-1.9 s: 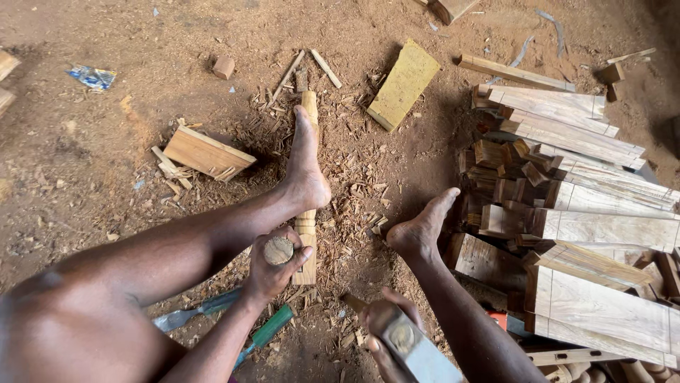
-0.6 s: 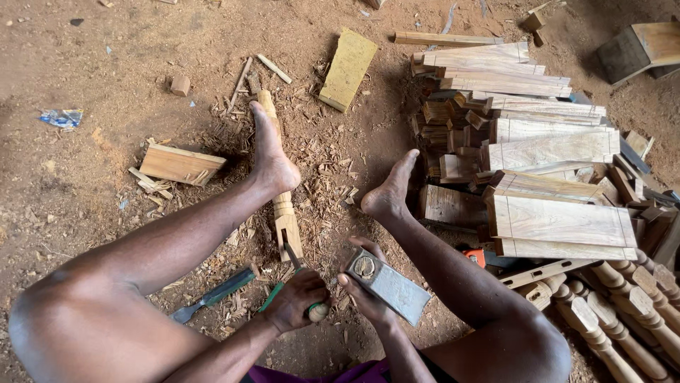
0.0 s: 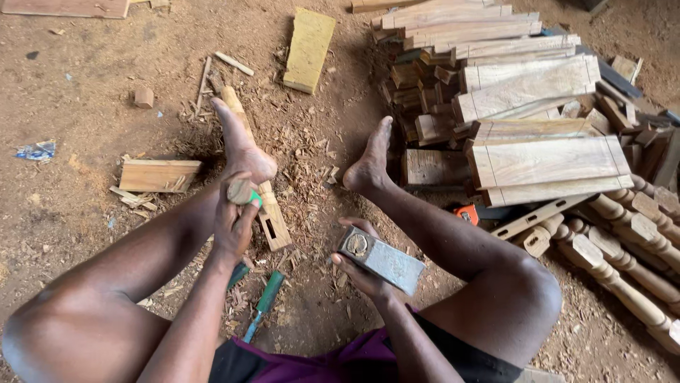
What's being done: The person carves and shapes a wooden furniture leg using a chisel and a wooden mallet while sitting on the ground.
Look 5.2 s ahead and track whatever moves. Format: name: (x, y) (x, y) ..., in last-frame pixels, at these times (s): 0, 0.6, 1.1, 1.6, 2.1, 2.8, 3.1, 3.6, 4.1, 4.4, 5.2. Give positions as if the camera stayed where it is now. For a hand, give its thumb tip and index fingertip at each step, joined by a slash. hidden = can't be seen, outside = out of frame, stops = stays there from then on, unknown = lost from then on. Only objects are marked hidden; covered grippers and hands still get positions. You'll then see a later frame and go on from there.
steel adze hammer with wooden handle: (368, 254) (358, 254) (307, 237) (309, 239) (344, 266) (305, 247) (337, 253) (359, 260) (354, 249) stops
narrow chisel with bright green handle: (251, 199) (244, 208) (261, 218) (257, 230) (257, 181) (256, 217) (253, 217) (258, 184) (273, 218) (305, 268) (239, 203)
left hand: (258, 196)/(252, 183) (260, 200)/(251, 198) (284, 226)/(282, 213) (279, 225)/(275, 216) (267, 154)/(262, 158) (264, 207)/(270, 203) (272, 208)/(268, 208) (264, 148)/(260, 153) (278, 184)/(276, 192) (305, 234)/(301, 238) (252, 187)/(243, 190)
right hand: (330, 256)/(343, 222) (317, 260)/(335, 224) (268, 251)/(289, 192) (273, 249)/(274, 217) (351, 157)/(388, 134) (257, 256)/(277, 198) (286, 260)/(293, 247) (338, 262)/(348, 256) (333, 251)/(333, 249) (305, 285)/(309, 253) (274, 223)/(283, 194)

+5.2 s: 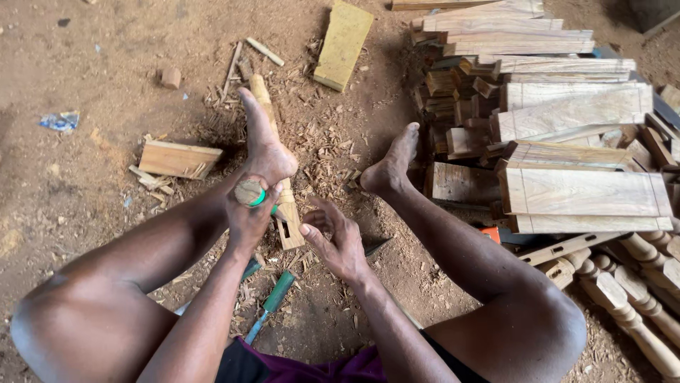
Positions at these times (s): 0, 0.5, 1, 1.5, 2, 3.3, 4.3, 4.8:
narrow chisel with bright green handle: (263, 202) (278, 196) (275, 176) (281, 190) (270, 179) (269, 206) (269, 172) (214, 190)
left hand: (278, 188)/(269, 190) (284, 193)/(289, 183) (283, 179)/(289, 172) (292, 181)/(291, 179) (287, 160)/(283, 160) (289, 195)/(281, 194) (280, 153)/(282, 164) (236, 168)/(230, 181)
right hand: (299, 229)/(310, 199) (254, 195)/(262, 173) (254, 171)/(252, 159) (289, 206)/(294, 204) (303, 242)/(299, 243) (316, 221)/(314, 216) (311, 229)/(305, 230) (294, 233)/(297, 240)

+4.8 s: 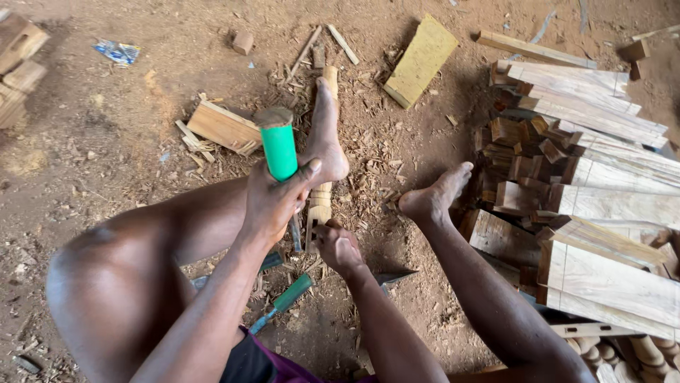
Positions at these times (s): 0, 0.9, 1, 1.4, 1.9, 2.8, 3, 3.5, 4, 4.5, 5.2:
steel adze hammer with wooden handle: (389, 281) (385, 304) (385, 307) (379, 289) (382, 279) (371, 228) (393, 251) (404, 312) (436, 319) (476, 320) (465, 317)
narrow chisel with bright green handle: (286, 181) (287, 199) (302, 209) (319, 219) (306, 219) (323, 241) (325, 234) (336, 252) (300, 228) (378, 318) (378, 318)
left hand: (315, 165)/(303, 176) (306, 194)/(295, 189) (319, 205)/(308, 199) (333, 208)/(323, 205) (329, 206)/(321, 208) (342, 237)/(341, 227) (340, 232)/(336, 228) (346, 254)/(345, 248) (313, 198)/(310, 192) (327, 254)/(306, 236) (277, 243)/(281, 240)
right hand: (321, 233)/(322, 241) (360, 266)/(371, 272) (363, 280)/(376, 282) (361, 306)/(379, 292) (367, 290)/(379, 298) (364, 232)/(369, 214) (382, 245)/(396, 215) (429, 180)/(470, 163) (425, 188)/(458, 171) (471, 179)/(453, 190) (425, 313)/(462, 285)

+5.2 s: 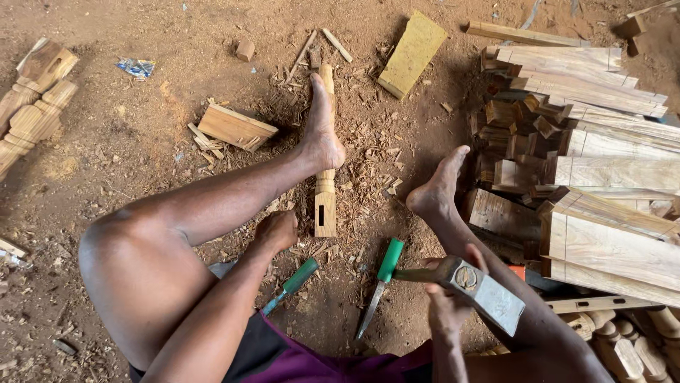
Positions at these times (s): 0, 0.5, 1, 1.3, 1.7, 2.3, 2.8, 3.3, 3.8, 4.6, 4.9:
steel adze hammer with wooden handle: (463, 281) (480, 279) (479, 275) (468, 275) (464, 276) (453, 282) (447, 286) (425, 269) (357, 197) (362, 192) (361, 188)
wide chisel with dark green handle: (228, 267) (248, 261) (283, 190) (287, 174) (286, 167) (275, 184) (281, 189) (295, 190) hidden hidden hidden
left hand: (289, 235)/(292, 231) (271, 251)/(271, 242) (311, 178)/(303, 181) (300, 168)/(295, 169) (331, 171)/(324, 149) (324, 181)/(315, 185) (325, 182)/(317, 188) (327, 184)/(318, 187) (309, 192)/(317, 178) (307, 181)/(331, 178) (296, 180)/(330, 170)
right hand: (424, 278)/(459, 251) (459, 278)/(465, 251) (457, 277)/(465, 251) (439, 277)/(449, 255) (432, 276)/(447, 257) (409, 277)/(431, 249) (403, 279)/(423, 252) (375, 264)/(398, 228) (307, 199)/(333, 183) (300, 186)/(333, 176) (301, 180)/(330, 176)

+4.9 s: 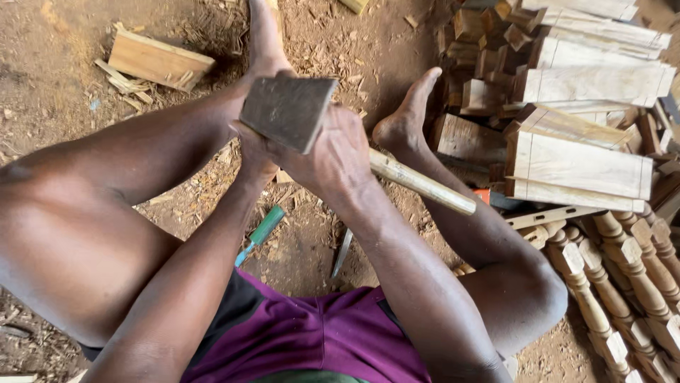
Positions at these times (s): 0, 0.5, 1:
steel adze hammer with wooden handle: (327, 136) (324, 143) (328, 156)
left hand: (245, 128)/(286, 112) (263, 132)/(293, 128) (300, 132)/(299, 127)
right hand: (249, 131)/(287, 122) (253, 147)/(300, 142) (245, 158)/(269, 131)

